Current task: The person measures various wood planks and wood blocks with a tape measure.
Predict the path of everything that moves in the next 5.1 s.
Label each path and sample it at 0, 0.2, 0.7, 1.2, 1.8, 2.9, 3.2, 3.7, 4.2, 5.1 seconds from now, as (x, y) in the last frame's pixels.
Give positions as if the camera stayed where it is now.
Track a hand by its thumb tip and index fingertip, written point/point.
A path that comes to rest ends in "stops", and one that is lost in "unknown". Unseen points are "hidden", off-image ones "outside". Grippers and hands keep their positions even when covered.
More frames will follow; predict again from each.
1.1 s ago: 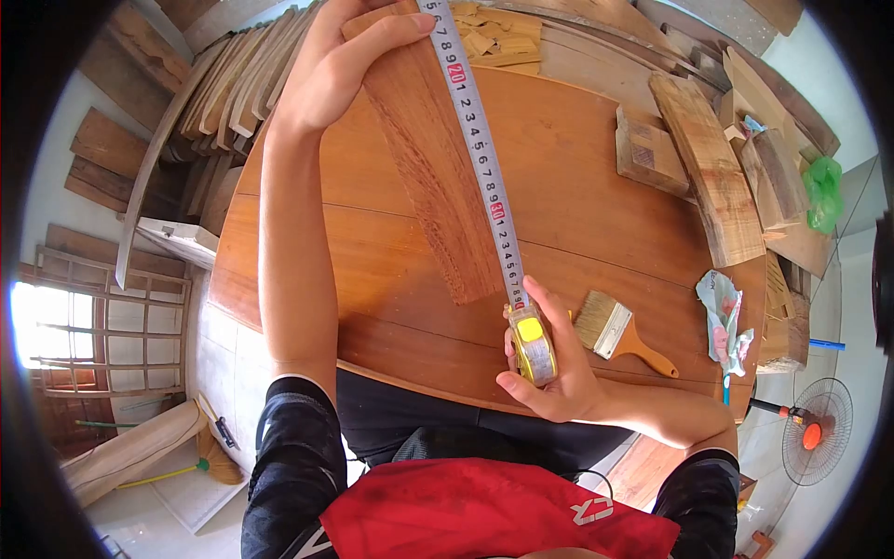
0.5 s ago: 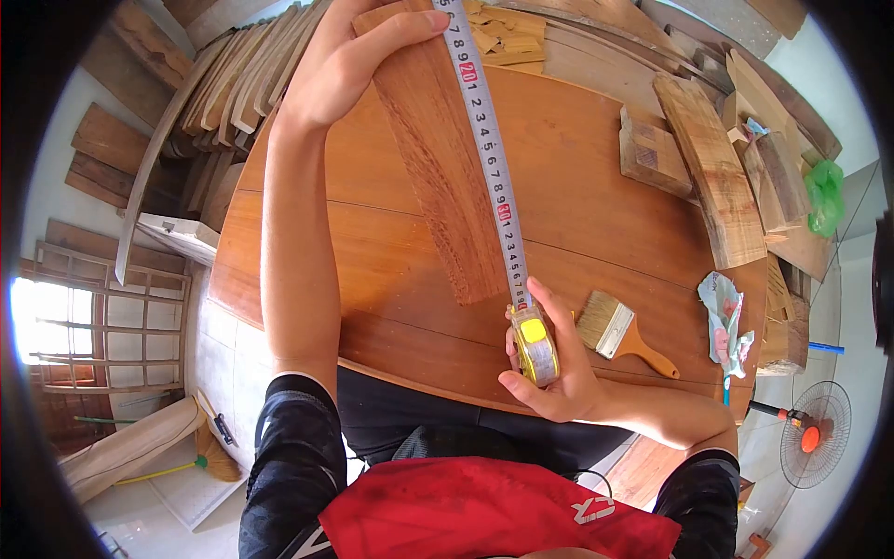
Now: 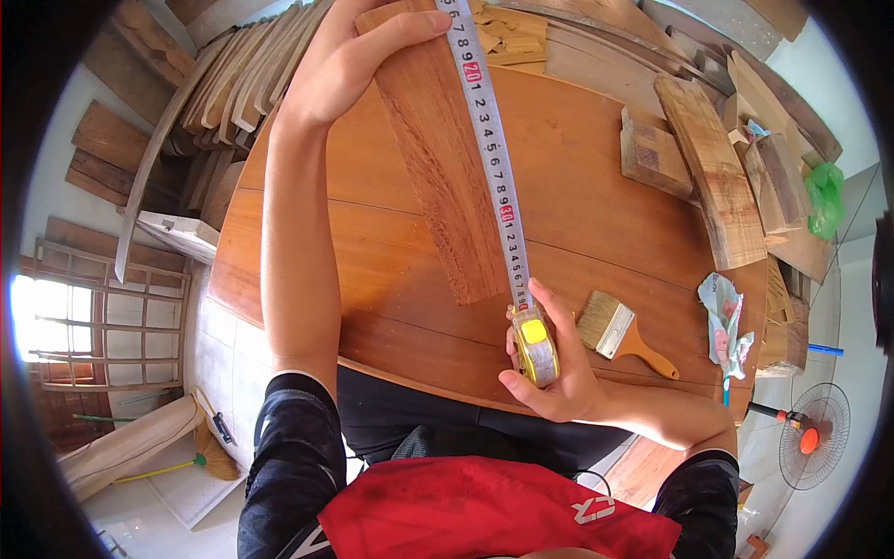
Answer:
reddish-brown wood block: (443, 157) (441, 157) (440, 156) (441, 155) (442, 155) (448, 147) (463, 135) (484, 117) (497, 122) (570, 162)
yellow tape measure: (534, 347) (533, 347) (535, 350) (534, 352) (534, 351) (554, 325) (572, 309) (619, 276) (690, 219) (779, 263)
left hand: (437, 17)/outside (439, 17)/outside (432, 17)/outside (432, 16)/outside (430, 18)/outside outside outside (477, 8)/outside (489, 64)/outside (522, 127)/(522, 64)
right hand: (501, 380)/(528, 286) (500, 381)/(527, 286) (500, 385)/(526, 289) (500, 386)/(525, 290) (500, 386)/(525, 289) (516, 356)/(550, 258) (533, 337)/(576, 235) (576, 303)/(614, 197) (652, 226)/(682, 147) (721, 280)/(777, 191)

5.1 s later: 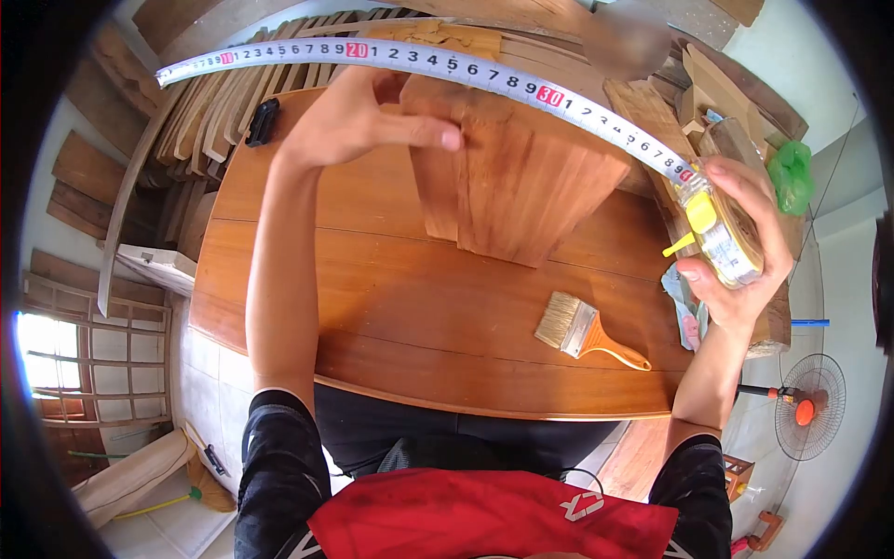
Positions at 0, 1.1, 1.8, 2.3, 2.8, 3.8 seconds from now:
reddish-brown wood block: (506, 170) (533, 173) (525, 171) (529, 165) (532, 163) (512, 157)
yellow tape measure: (722, 238) (730, 217) (725, 213) (728, 209) (725, 213) (719, 180)
left hand: (457, 144)/(457, 84) (486, 110)/(471, 61) (486, 119)/(478, 63) (489, 119)/(480, 66) (492, 124)/(482, 71) (479, 67)/(462, 47)
right hand: (664, 263)/(712, 168) (687, 227)/(715, 160) (685, 225)/(710, 157) (688, 221)/(713, 154) (687, 224)/(712, 158) (699, 176)/(699, 129)

